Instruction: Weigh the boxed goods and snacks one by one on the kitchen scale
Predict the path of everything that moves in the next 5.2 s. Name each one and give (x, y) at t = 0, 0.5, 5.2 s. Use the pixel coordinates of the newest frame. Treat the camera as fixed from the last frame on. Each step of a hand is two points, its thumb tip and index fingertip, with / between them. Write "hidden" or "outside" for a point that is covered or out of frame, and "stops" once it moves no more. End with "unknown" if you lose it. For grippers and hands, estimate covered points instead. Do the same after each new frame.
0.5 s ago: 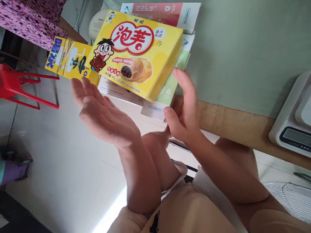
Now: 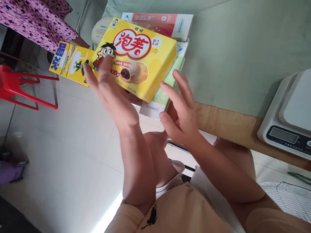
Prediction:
yellow cream puff snack box: (132, 58) (158, 61) hidden
right hand: (158, 112)/(156, 86) (167, 108)/(172, 76) unknown

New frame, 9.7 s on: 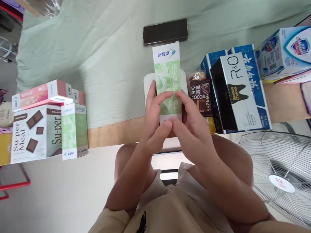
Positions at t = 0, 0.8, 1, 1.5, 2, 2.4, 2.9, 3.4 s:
green toothpaste box: (168, 83) (172, 90) (172, 90) (172, 90) (167, 90) (165, 88) hidden outside
left hand: (169, 127)/(172, 94) (139, 113)/(141, 91) (139, 112)/(142, 91) (151, 114)/(156, 96) (170, 118)/(157, 93) (169, 113)/(163, 94) (204, 134)/(193, 83) (246, 138)/(265, 106)
right hand: (168, 117)/(172, 92) (193, 105)/(196, 83) (192, 106)/(194, 84) (187, 105)/(191, 87) (177, 110)/(178, 93) (171, 112)/(171, 98) (224, 112)/(232, 95) outside

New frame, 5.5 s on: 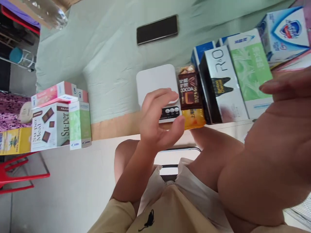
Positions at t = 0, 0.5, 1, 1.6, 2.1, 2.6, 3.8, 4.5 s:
green toothpaste box: (79, 124) (79, 124) (79, 124) (94, 124) (95, 110) (139, 86) (150, 86) (150, 86)
left hand: (183, 117)/(183, 99) (54, 127)/(63, 123) (55, 138)/(61, 128) (83, 131)/(82, 122) (77, 132)/(87, 117) (146, 121)/(135, 85) (136, 111)/(120, 125) (130, 100)/(140, 105)

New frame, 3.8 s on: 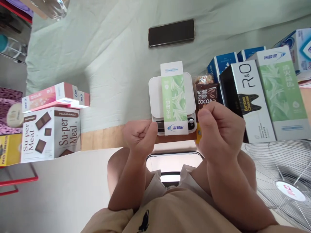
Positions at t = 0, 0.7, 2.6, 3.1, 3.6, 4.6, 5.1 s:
green toothpaste box: (174, 98) (174, 98) (277, 86) (274, 86) (269, 85) (265, 86) (256, 90)
left hand: (154, 124)/(136, 140) (151, 113)/(160, 117) (274, 150)/(270, 102) (261, 147)/(260, 100) (255, 144)/(258, 103) (262, 150)/(256, 104) (225, 142)/(223, 104)
right hand: (196, 110)/(200, 129) (196, 112)/(188, 106) (300, 123)/(292, 92) outside outside outside/(310, 87) unknown

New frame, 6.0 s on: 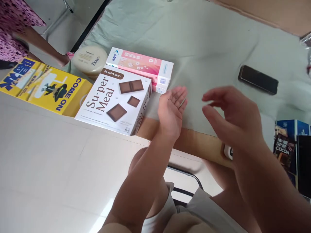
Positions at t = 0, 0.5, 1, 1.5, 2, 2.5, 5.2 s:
pink toothpaste box: (140, 65) (142, 64) (216, 96) (273, 127) (281, 133) (281, 133) outside
left hand: (164, 91)/(181, 86) (162, 91)/(178, 84) (216, 95)/(213, 102) (278, 129)/(253, 120) (276, 124)/(248, 103) (270, 122)/(242, 107) unknown
right hand: (203, 107)/(202, 100) (165, 86)/(161, 62) (215, 128)/(243, 104) (253, 153)/(289, 143) (288, 171)/(293, 156) (287, 172)/(293, 167) outside

